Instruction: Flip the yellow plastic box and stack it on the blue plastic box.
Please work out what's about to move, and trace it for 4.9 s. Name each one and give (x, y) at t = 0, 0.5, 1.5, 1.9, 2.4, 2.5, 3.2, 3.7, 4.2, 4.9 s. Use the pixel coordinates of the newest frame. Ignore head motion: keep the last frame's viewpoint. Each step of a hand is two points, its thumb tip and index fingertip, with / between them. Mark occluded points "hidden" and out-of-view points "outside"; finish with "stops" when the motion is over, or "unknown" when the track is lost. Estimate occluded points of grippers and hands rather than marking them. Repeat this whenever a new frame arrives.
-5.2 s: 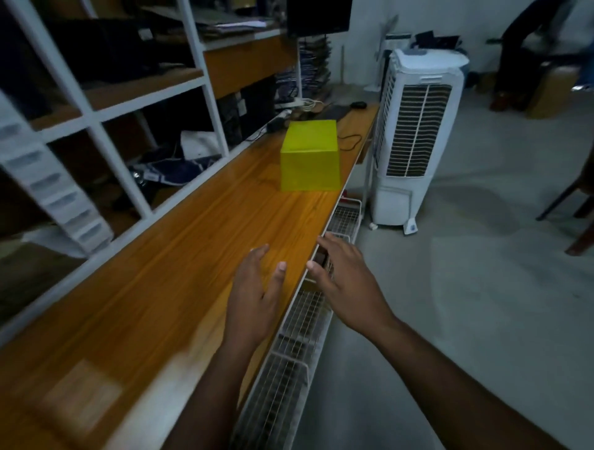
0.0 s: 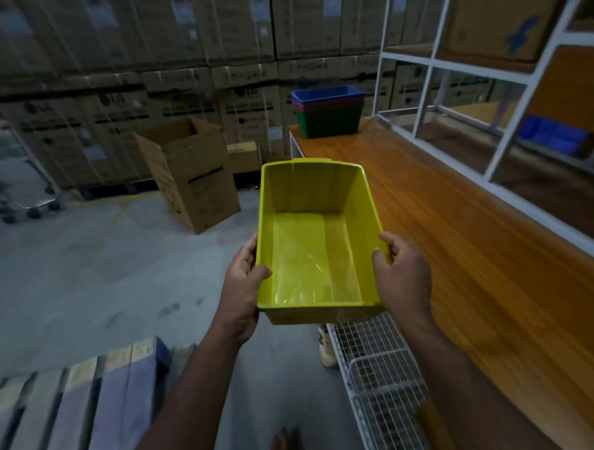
yellow plastic box: (318, 241) (271, 147) (268, 59) (282, 45) (308, 50) (310, 52) (311, 55) (306, 50) (300, 59) (303, 69)
left hand: (270, 269)/(264, 235) (238, 166)/(236, 143) (248, 83)/(245, 68) (271, 68)/(266, 55) (301, 63)/(294, 53) (301, 57)/(295, 49) (300, 60)/(298, 58) (292, 69)/(293, 67) (289, 52)/(294, 43) (289, 63)/(297, 63)
right hand: (377, 247)/(382, 230) (311, 158)/(313, 146) (288, 69)/(295, 59) (279, 64)/(287, 76) (314, 74)/(315, 75) (322, 76)/(320, 78) (318, 63)/(324, 73) (301, 69)/(305, 75) (311, 71)/(306, 73) (311, 75)/(321, 73)

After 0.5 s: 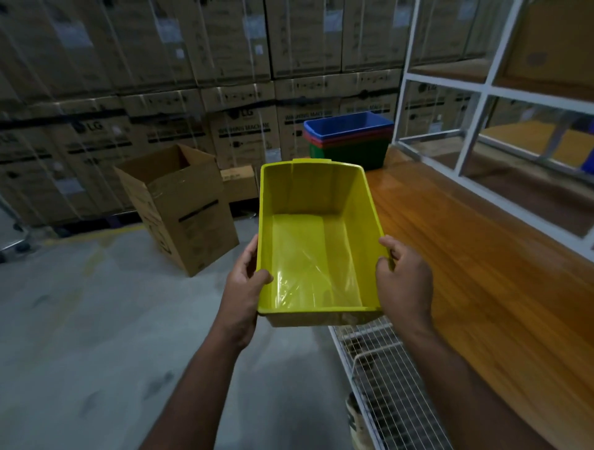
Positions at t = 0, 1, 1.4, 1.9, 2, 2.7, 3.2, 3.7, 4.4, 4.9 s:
yellow plastic box: (318, 241) (281, 89) (295, 70) (325, 74) (327, 76) (327, 80) (324, 75) (316, 85) (320, 97) (324, 114)
left hand: (268, 275)/(262, 235) (256, 118)/(250, 100) (282, 97)/(274, 82) (317, 90)/(308, 78) (317, 83)/(308, 73) (313, 86)/(311, 83) (306, 97)/(307, 94) (302, 77)/(306, 66) (303, 90)/(312, 89) (310, 116)/(317, 110)
right hand: (383, 258)/(383, 236) (308, 101)/(316, 89) (293, 94)/(302, 106) (334, 103)/(335, 104) (344, 105)/(341, 107) (341, 90)/(348, 102) (317, 97)/(322, 103) (332, 100)/(326, 103) (333, 106)/(346, 103) (327, 125)/(337, 123)

